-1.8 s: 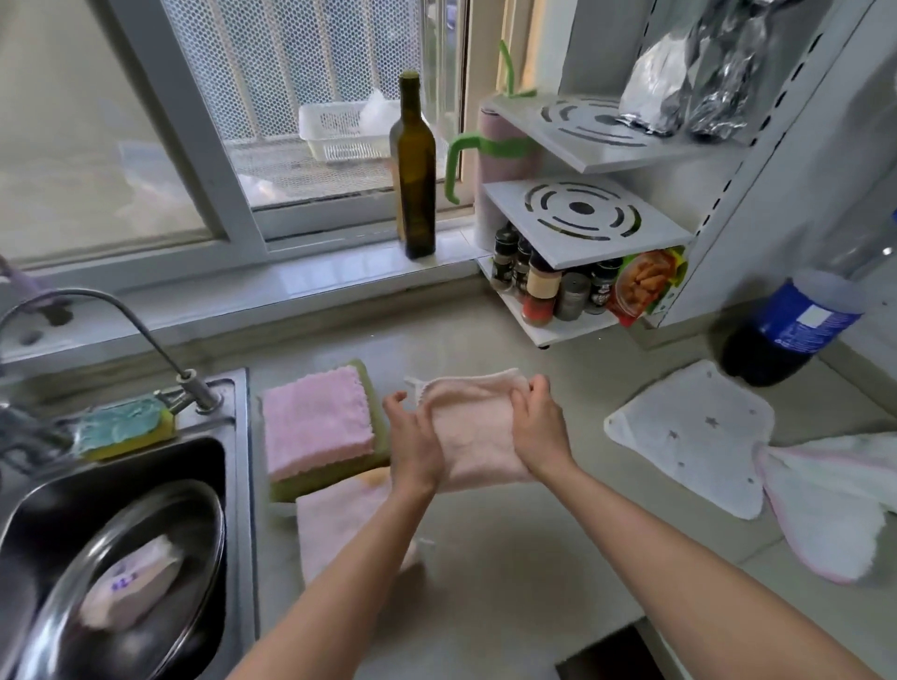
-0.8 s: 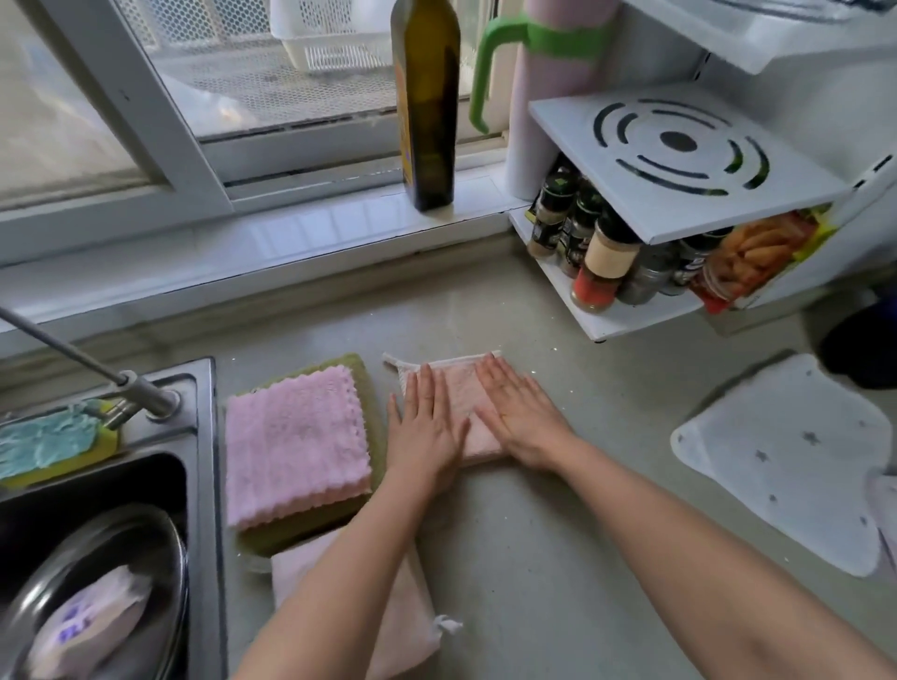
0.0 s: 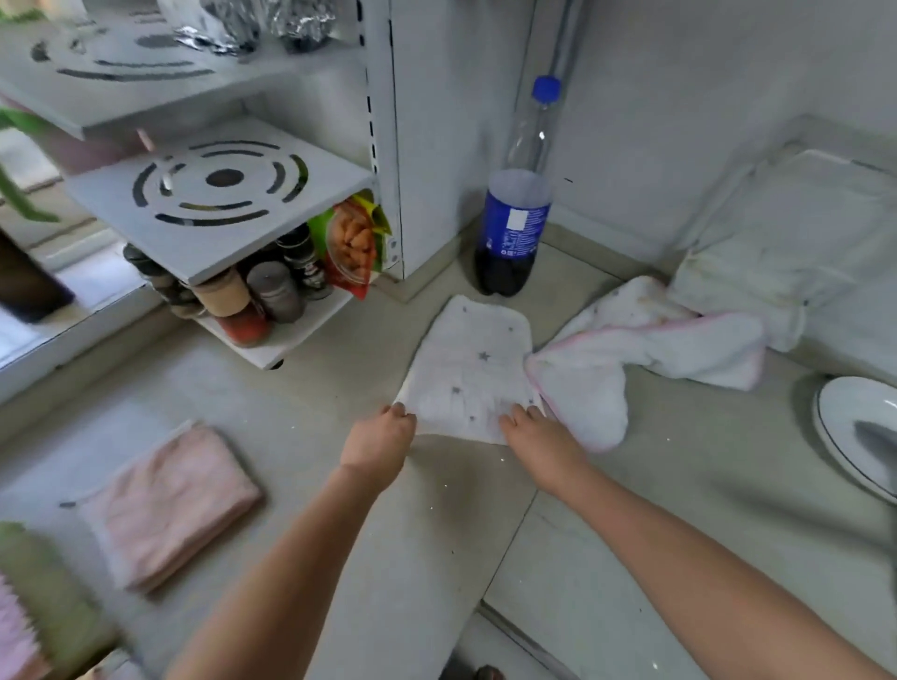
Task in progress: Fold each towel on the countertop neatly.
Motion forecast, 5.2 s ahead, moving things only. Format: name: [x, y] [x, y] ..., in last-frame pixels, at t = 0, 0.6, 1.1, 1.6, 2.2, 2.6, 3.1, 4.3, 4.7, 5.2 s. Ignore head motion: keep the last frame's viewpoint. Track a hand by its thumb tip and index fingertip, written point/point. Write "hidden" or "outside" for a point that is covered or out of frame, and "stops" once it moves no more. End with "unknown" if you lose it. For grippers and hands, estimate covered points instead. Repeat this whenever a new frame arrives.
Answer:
gray and white star towel: [469, 376] [491, 432] [507, 457] [484, 339] [462, 541] [463, 497] [461, 500] [473, 496] [411, 498] [414, 500]
left hand: [393, 433]/[405, 423] [426, 511]/[423, 503] [413, 372]/[412, 387] [390, 365]/[392, 378] [395, 628]/[393, 639] [383, 460]/[382, 471] [387, 450]/[386, 443] [447, 478]/[426, 437] [325, 472]/[364, 490] [367, 479]/[366, 506]
right hand: [538, 439]/[508, 414] [578, 480]/[578, 482] [610, 391]/[618, 427] [604, 368]/[577, 361] [568, 597]/[585, 620] [519, 441]/[529, 458] [510, 448]/[534, 432] [532, 456]/[533, 469] [409, 494]/[404, 485] [450, 465]/[450, 453]

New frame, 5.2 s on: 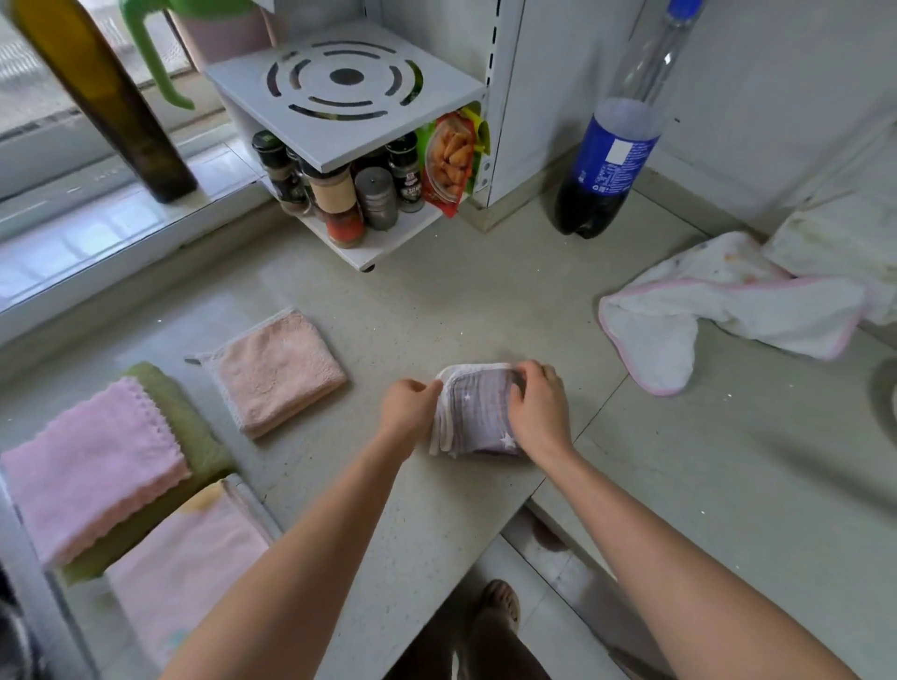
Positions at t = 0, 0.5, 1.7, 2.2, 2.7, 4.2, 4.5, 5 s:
gray and white star towel: [474, 409] [491, 388] [407, 363] [274, 350] [198, 341] [265, 371] stops
pink-edged patterned white towel: [722, 304] [722, 304] [722, 304] [722, 304] [722, 304] [722, 304] [722, 304] [691, 312]
left hand: [439, 380]/[436, 402] [459, 365]/[475, 359] [365, 344]/[376, 355] [213, 338]/[216, 344] [164, 324]/[168, 322] [266, 374]/[235, 346] [273, 381]/[238, 347] [522, 352]/[515, 338]
right hand: [517, 379]/[516, 371] [527, 401]/[522, 361] [443, 313]/[423, 327] [302, 303]/[313, 330] [211, 291]/[211, 316] [284, 359]/[272, 329] [318, 347]/[310, 318] [643, 379]/[647, 360]

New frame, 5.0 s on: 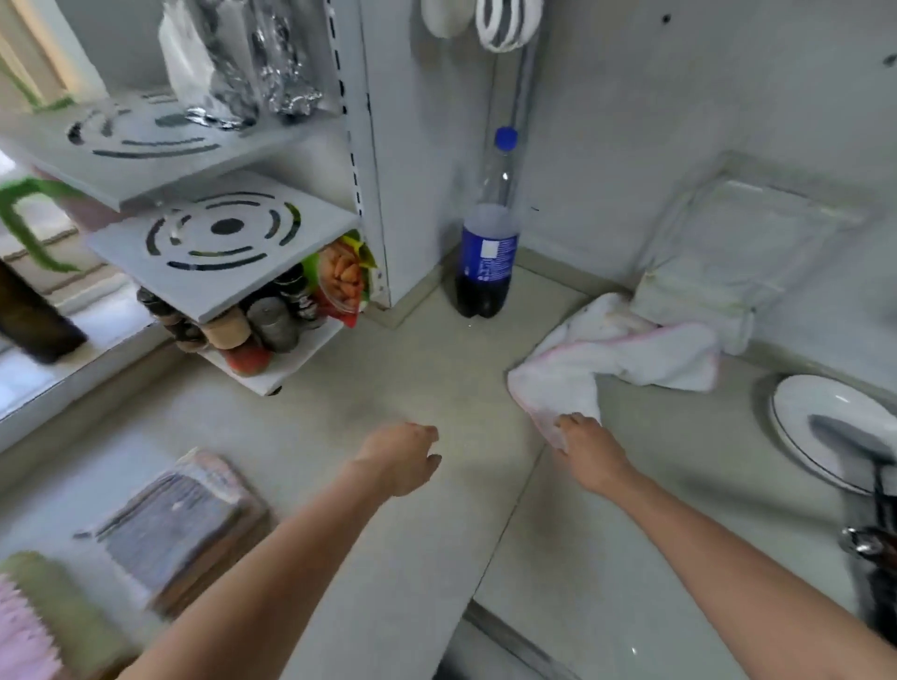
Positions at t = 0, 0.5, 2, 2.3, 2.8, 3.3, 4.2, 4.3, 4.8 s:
pink-edged patterned white towel: [603, 362] [599, 389] [485, 394] [483, 344] [496, 422] [482, 484] [440, 471] [445, 472] [462, 490]
left hand: [439, 446]/[433, 432] [509, 442]/[527, 396] [369, 346]/[363, 351] [374, 261]/[398, 264] [375, 495]/[374, 489] [381, 535]/[350, 532] [647, 490]/[680, 503] [649, 494]/[660, 501] [649, 434]/[664, 433]
right hand: [560, 445]/[561, 424] [591, 429]/[610, 430] [693, 347]/[694, 346] [728, 289]/[702, 289] [658, 493]/[652, 506] [655, 520]/[647, 522] [689, 595]/[678, 585] [691, 608]/[683, 593] [661, 568]/[668, 570]

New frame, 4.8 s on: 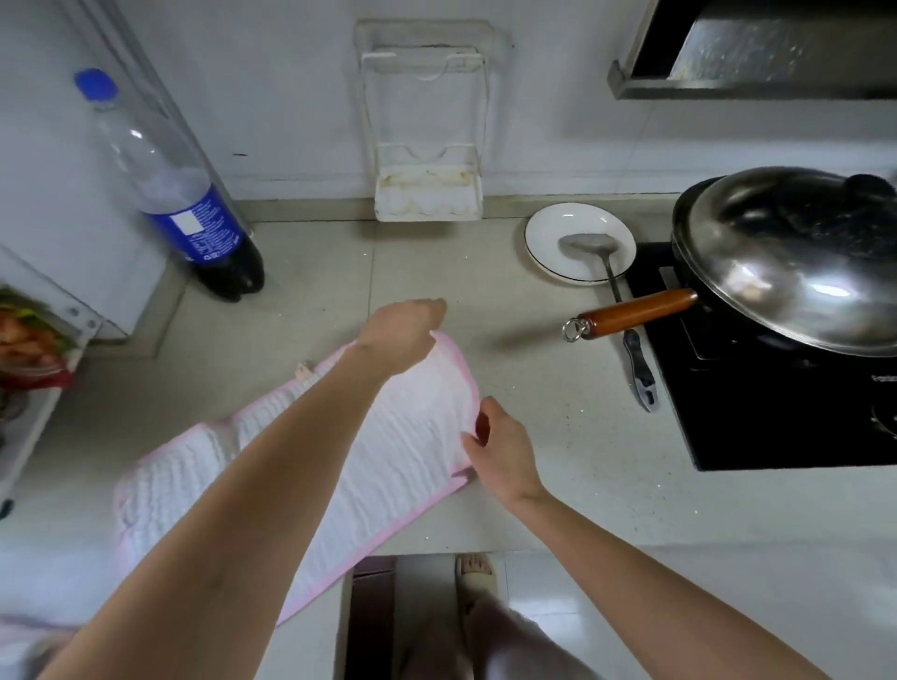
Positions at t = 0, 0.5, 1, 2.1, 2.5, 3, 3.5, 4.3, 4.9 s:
pink-edged patterned white towel: [329, 463] [248, 524] [228, 526] [270, 492] [277, 472] [270, 458] [263, 457] [258, 457] [253, 460]
left hand: [417, 330]/[430, 321] [187, 446]/[188, 438] [102, 540]/[107, 507] [150, 456]/[146, 461] [186, 434]/[175, 437] [149, 419]/[147, 422] [172, 481]/[163, 503] [123, 486]/[129, 499] [169, 535]/[145, 534]
right hand: [470, 433]/[474, 432] [248, 556]/[220, 537] [191, 557]/[208, 568] [285, 366]/[303, 368] [312, 354]/[312, 354] [303, 349]/[300, 349] [333, 367]/[329, 367] [323, 372]/[332, 378] [336, 419]/[343, 427]

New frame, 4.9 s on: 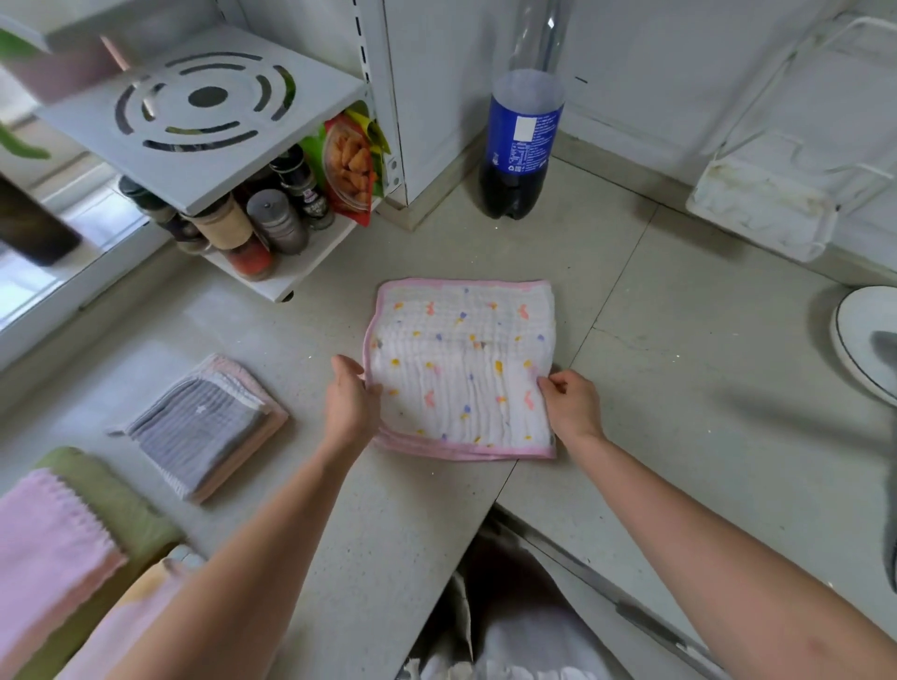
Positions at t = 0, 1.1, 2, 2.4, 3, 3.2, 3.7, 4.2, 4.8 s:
pink-edged patterned white towel: [460, 369] [458, 375] [458, 375] [458, 375] [453, 374] [455, 371] [481, 447] [461, 419] [453, 412]
left hand: [374, 386]/[359, 374] [404, 358]/[411, 329] [426, 378]/[402, 339] [498, 381]/[491, 375] [537, 399]/[527, 381] [513, 406]/[510, 392] [454, 507]/[454, 509] [396, 413]/[395, 417] [370, 412]/[369, 434]
right hand: [542, 378]/[542, 388] [528, 378]/[533, 351] [511, 398]/[524, 361] [595, 357]/[565, 338] [555, 327]/[541, 332] [559, 329]/[538, 333] [577, 428]/[574, 437] [497, 348]/[461, 331] [458, 336]/[459, 332]

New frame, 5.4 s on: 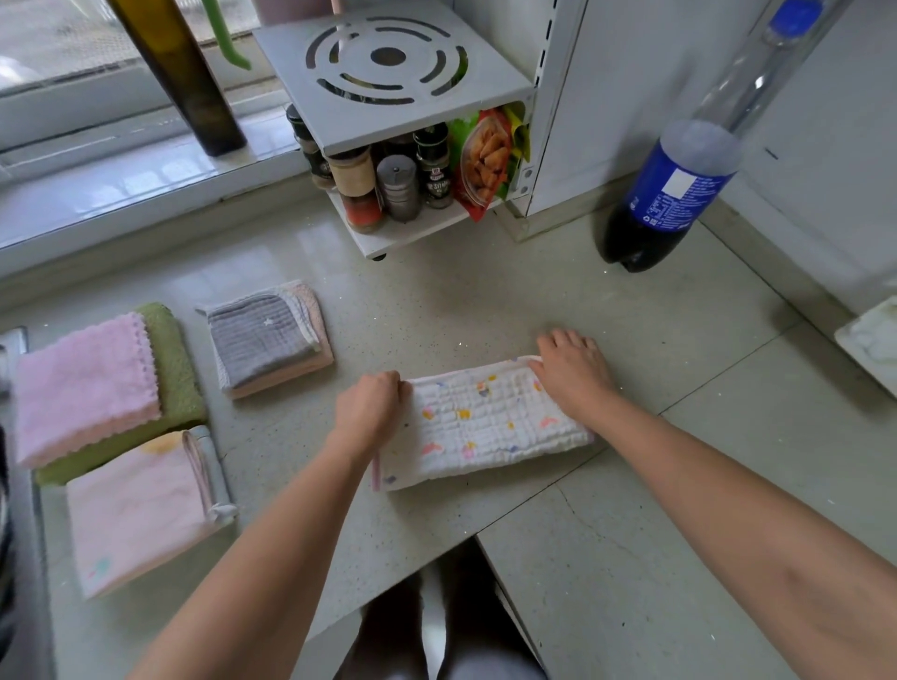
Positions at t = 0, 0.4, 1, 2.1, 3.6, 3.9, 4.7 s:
pink-edged patterned white towel: [476, 423] [476, 421] [475, 420] [425, 437] [369, 384] [389, 357] [382, 360]
left hand: [402, 376]/[395, 394] [455, 425]/[436, 379] [494, 446]/[477, 384] [343, 399]/[377, 424] [342, 335]/[355, 328] [362, 323]/[364, 352] [330, 318]/[352, 326]
right hand: [530, 355]/[544, 343] [470, 416]/[468, 373] [544, 388]/[583, 379] [390, 429]/[397, 424] [417, 328]/[453, 342] [406, 278]/[436, 272] [446, 342]/[405, 319]

